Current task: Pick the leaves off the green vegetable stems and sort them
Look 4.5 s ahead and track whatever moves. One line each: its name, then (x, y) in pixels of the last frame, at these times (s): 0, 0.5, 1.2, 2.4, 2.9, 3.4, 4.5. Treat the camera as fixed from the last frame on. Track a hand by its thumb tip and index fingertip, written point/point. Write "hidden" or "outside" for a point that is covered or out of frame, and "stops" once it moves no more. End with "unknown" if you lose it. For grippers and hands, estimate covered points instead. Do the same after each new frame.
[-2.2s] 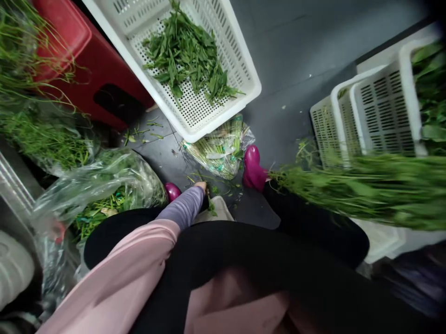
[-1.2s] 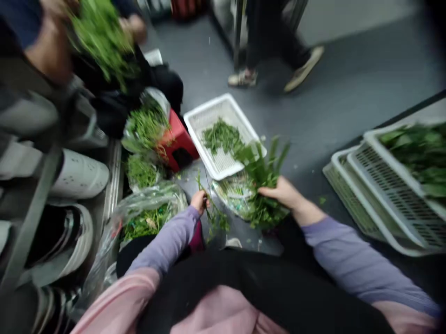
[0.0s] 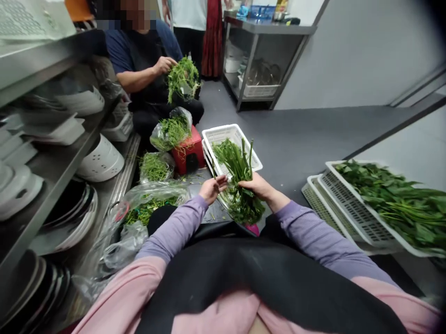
bunch of leafy green stems: (242, 184) (206, 188) (201, 190) hidden (169, 184) (178, 184) (177, 185)
single long leafy stem: hidden hidden hidden (224, 173) (248, 163) (279, 148) (200, 174)
left hand: (218, 185)/(222, 177) (200, 167)/(198, 169) (204, 173)/(202, 171) unknown
right hand: (238, 182)/(235, 174) (203, 195)/(202, 178) (209, 182)/(211, 181) (228, 164)/(230, 166) unknown

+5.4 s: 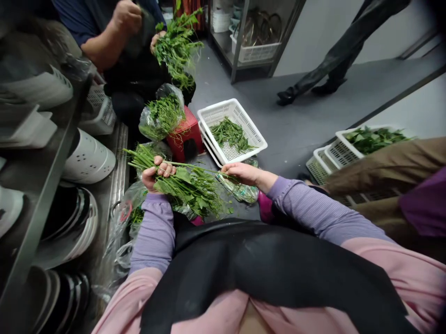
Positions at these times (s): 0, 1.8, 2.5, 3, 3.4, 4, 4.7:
bunch of leafy green stems: (178, 182) hidden (201, 184) (201, 183) (201, 184) (163, 217) (196, 210)
right hand: (225, 175)/(224, 174) (121, 200)/(110, 194) (228, 172)/(226, 175) (240, 150)/(242, 155) (212, 171)/(215, 176) (226, 159)/(230, 162) (195, 199)/(195, 193)

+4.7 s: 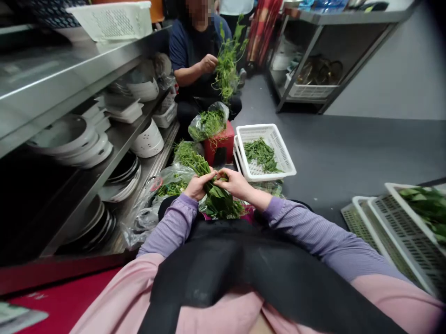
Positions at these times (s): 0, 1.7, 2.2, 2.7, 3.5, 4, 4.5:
bunch of leafy green stems: (213, 188) (192, 199) (178, 183) (160, 179) (160, 184) (154, 186) hidden
left hand: (215, 173)/(213, 171) (198, 186)/(196, 183) (177, 165)/(180, 163) (151, 166)/(149, 166) (145, 164)/(143, 165) (133, 166)/(130, 169) unknown
right hand: (214, 182)/(216, 179) (395, 37)/(376, 30) (186, 172)/(188, 176) (187, 176)/(185, 178) (205, 162)/(206, 163) (197, 168)/(196, 165) (193, 174)/(189, 176)

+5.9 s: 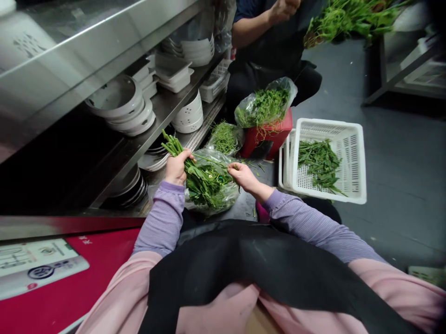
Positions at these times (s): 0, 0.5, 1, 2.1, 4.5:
bunch of leafy green stems: (197, 174) (202, 180) (198, 185) (208, 184) (178, 171)
left hand: (192, 151)/(189, 152) (205, 157)/(202, 157) (202, 163)/(198, 163) (211, 166)/(210, 162) (149, 151)/(148, 147)
right hand: (226, 169)/(225, 171) (226, 163)/(224, 164) (249, 156)/(246, 163) (214, 171)/(216, 171) unknown

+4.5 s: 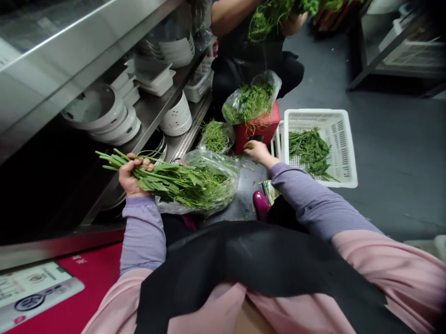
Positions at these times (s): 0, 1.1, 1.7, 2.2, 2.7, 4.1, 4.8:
bunch of leafy green stems: (167, 179) (169, 182) (178, 182) (186, 180) (185, 182) hidden (188, 185)
left hand: (135, 163)/(133, 159) (148, 165)/(146, 159) (164, 166)/(163, 160) (184, 166)/(183, 161) (180, 162)/(178, 158) unknown

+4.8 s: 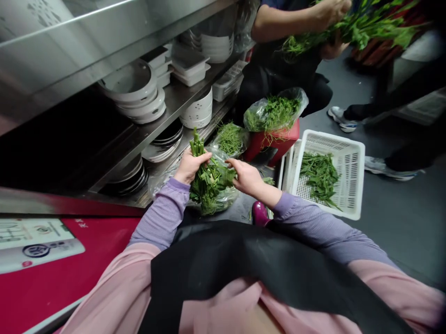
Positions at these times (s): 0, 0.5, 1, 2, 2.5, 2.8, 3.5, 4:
bunch of leafy green stems: (205, 174) (205, 176) (188, 168) (189, 167) (190, 167) (189, 165) (191, 164) (188, 161)
left hand: (214, 154)/(209, 157) (214, 155)/(209, 159) (180, 142)/(177, 145) (178, 138)/(175, 143) (179, 138)/(177, 143) stops
right hand: (231, 177)/(225, 164) (221, 171)/(222, 174) unknown

